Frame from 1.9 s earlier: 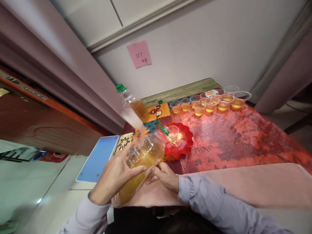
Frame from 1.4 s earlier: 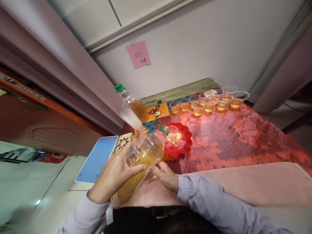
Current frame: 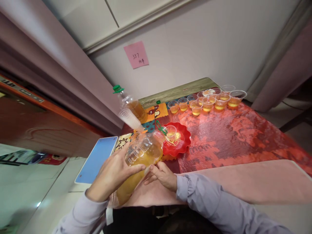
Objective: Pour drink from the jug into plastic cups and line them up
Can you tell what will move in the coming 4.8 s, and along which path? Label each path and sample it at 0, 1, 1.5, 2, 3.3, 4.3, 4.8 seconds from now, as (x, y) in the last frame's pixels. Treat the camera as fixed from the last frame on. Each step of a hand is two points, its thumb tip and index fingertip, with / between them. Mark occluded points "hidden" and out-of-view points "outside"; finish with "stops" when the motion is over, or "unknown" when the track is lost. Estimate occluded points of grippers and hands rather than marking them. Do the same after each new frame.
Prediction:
open clear jug with green handle: (139, 160) (139, 160) (139, 160) (139, 162) (121, 179) stops
clear plastic cup: (171, 133) (171, 133) (171, 133) (171, 133) (171, 133) (181, 108) (183, 111)
left hand: (144, 163)/(134, 141) (143, 163)/(136, 140) (143, 164)/(133, 142) (142, 165)/(132, 142) (126, 192)/(102, 177) (124, 189)/(102, 176) unknown
right hand: (148, 166)/(142, 166) (149, 166)/(141, 164) (148, 167)/(141, 164) (148, 168)/(143, 166) (171, 138)/(171, 124) (176, 111)/(182, 105) (179, 113)/(185, 108)

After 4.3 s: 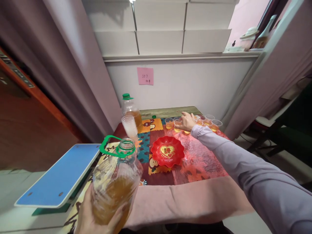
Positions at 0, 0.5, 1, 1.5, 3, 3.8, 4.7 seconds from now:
open clear jug with green handle: (116, 187) (116, 187) (117, 187) (117, 188) (126, 183) (138, 174) (138, 174)
right hand: (174, 126)/(180, 122) (175, 129)/(180, 126) (175, 127)/(181, 124) (139, 151)/(137, 148) (154, 187)/(152, 171) (150, 176)/(146, 169) (151, 172)/(146, 169)

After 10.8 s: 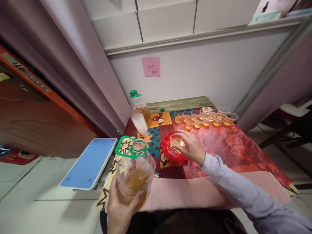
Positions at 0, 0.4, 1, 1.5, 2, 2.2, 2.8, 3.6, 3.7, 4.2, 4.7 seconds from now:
clear plastic cup: (175, 142) (176, 142) (180, 121) (179, 123) stops
left hand: (139, 188)/(116, 173) (138, 190)/(115, 175) (138, 190)/(114, 176) (137, 190)/(114, 175) (137, 190)/(114, 177) (138, 190)/(114, 177) (139, 192)/(115, 178) (138, 196)/(112, 181) stops
right hand: (172, 147)/(172, 137) (173, 146)/(176, 137) (176, 123)/(181, 118) (177, 124)/(181, 120) (183, 127)/(185, 121) (189, 140)/(191, 140) (185, 140)/(186, 140) (139, 124)/(139, 123) (139, 126)/(141, 124) (143, 128)/(143, 125) (142, 121)/(144, 123)

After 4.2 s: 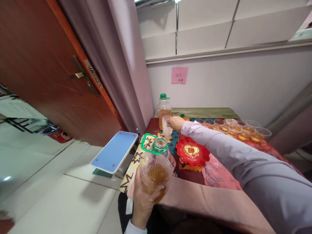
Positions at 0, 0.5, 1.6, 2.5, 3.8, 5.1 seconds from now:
open clear jug with green handle: (157, 170) (156, 170) (156, 169) (156, 167) (166, 167) (170, 166)
clear plastic cup: (167, 122) (166, 120) (192, 146) (192, 147) (194, 145) (194, 145)
left hand: (161, 185)/(139, 165) (160, 184)/(139, 166) (162, 181)/(142, 163) (162, 179)/(142, 163) (170, 173)/(153, 154) (176, 167)/(167, 149)
right hand: (167, 126)/(167, 124) (167, 120)/(168, 122) (195, 149)/(194, 151) (192, 149)/(197, 137) (177, 183)/(171, 160) (180, 179)/(169, 173)

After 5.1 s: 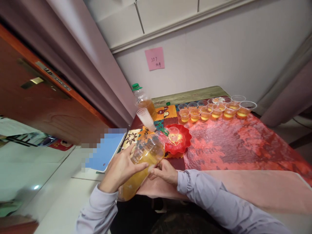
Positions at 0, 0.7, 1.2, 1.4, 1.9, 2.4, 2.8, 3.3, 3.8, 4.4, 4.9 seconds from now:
left hand: (146, 162)/(139, 144) (147, 159)/(141, 142) (150, 158)/(143, 141) (150, 158)/(143, 140) stops

